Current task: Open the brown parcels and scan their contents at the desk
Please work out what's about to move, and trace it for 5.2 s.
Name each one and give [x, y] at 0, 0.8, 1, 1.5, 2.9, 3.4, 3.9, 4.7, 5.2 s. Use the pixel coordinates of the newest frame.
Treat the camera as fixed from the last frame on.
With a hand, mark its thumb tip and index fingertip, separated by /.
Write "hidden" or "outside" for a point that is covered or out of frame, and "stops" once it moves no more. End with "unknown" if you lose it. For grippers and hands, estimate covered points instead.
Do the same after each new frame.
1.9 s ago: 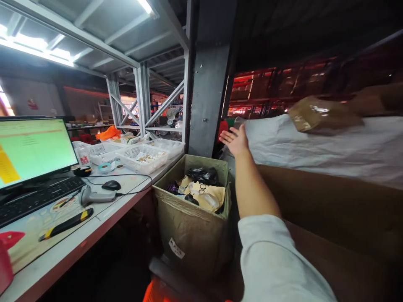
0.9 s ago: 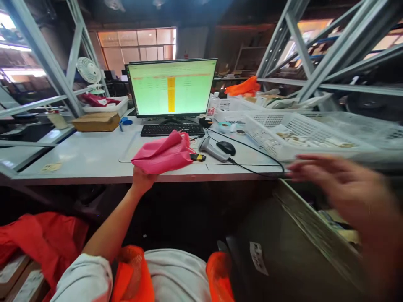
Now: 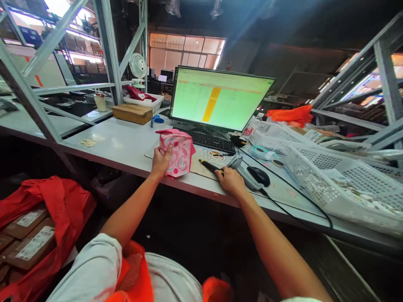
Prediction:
pink plastic mailer bag: [176, 153] [170, 153] [173, 154] [179, 159] [193, 283] hidden hidden outside outside
clear oval pouch with blue trim: hidden hidden hidden [185, 164] [178, 256] [151, 164] [186, 176] [154, 246] [146, 237]
left hand: [170, 146]/[164, 150] [160, 145]/[156, 149] [172, 153]/[156, 141] [173, 156]/[168, 144] [182, 264]/[182, 230] [139, 163]/[138, 159] [168, 174]/[165, 164] [155, 251]/[166, 235] unknown
right hand: [219, 171]/[222, 172] [219, 175]/[219, 167] [204, 166]/[206, 161] [183, 156]/[184, 149] [195, 207]/[196, 221] unknown

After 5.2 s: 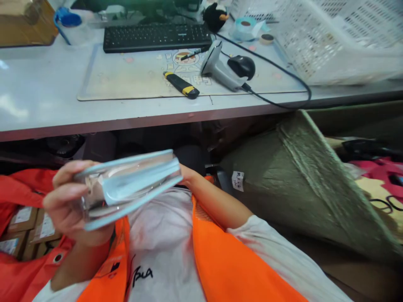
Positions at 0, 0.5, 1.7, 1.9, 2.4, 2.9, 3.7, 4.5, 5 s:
clear oval pouch with blue trim: [129, 188] [165, 122] [93, 73] [94, 74] [94, 74] [94, 74] [94, 74] [107, 80] [125, 88]
beige adhesive bra: hidden [158, 118] [149, 55] [147, 98] [172, 139] [136, 141] [164, 147] [181, 82] [171, 79]
right hand: [148, 173]/[152, 175] [154, 67]/[156, 85] [152, 52]/[168, 36] [149, 91]/[146, 89] [183, 122]/[171, 137] [173, 145]/[175, 148] [175, 145]/[165, 143] [185, 75]/[194, 65] [171, 68]/[176, 53]

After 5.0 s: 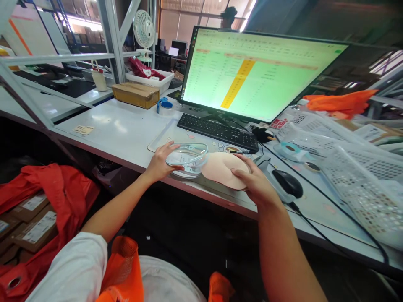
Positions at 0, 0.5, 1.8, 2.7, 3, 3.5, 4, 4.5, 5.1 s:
clear oval pouch with blue trim: [188, 159] [204, 169] outside [189, 266] outside [142, 288] [193, 158] [202, 156] [202, 156]
beige adhesive bra: [225, 169] [204, 169] outside [189, 266] outside [142, 288] [193, 158] [202, 155] [202, 155]
left hand: [187, 170]/[180, 147] [195, 161]/[188, 150] [168, 273]/[188, 248] [157, 238]/[163, 239] [180, 258]/[188, 237] [145, 224]/[150, 231] [193, 127]/[193, 136] [196, 120]/[194, 120] [198, 131]/[195, 123]
right hand: [230, 167]/[234, 154] [205, 160]/[203, 167] [184, 264]/[182, 270] [201, 237]/[198, 240] [182, 255]/[180, 252] outside [287, 172]/[288, 169] [286, 179]/[289, 172] [285, 181]/[286, 175]

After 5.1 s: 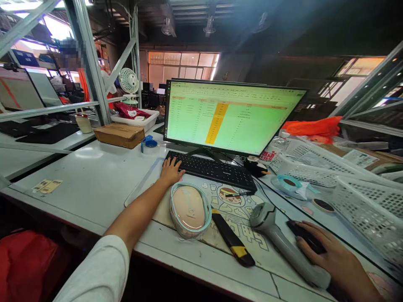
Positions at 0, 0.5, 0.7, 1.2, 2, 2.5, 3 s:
right hand: [297, 236]/[294, 223] [299, 232]/[298, 221] [295, 230]/[296, 220] [294, 228]/[294, 218] [293, 229]/[293, 219] [296, 231]/[296, 220] [297, 232]/[296, 220]

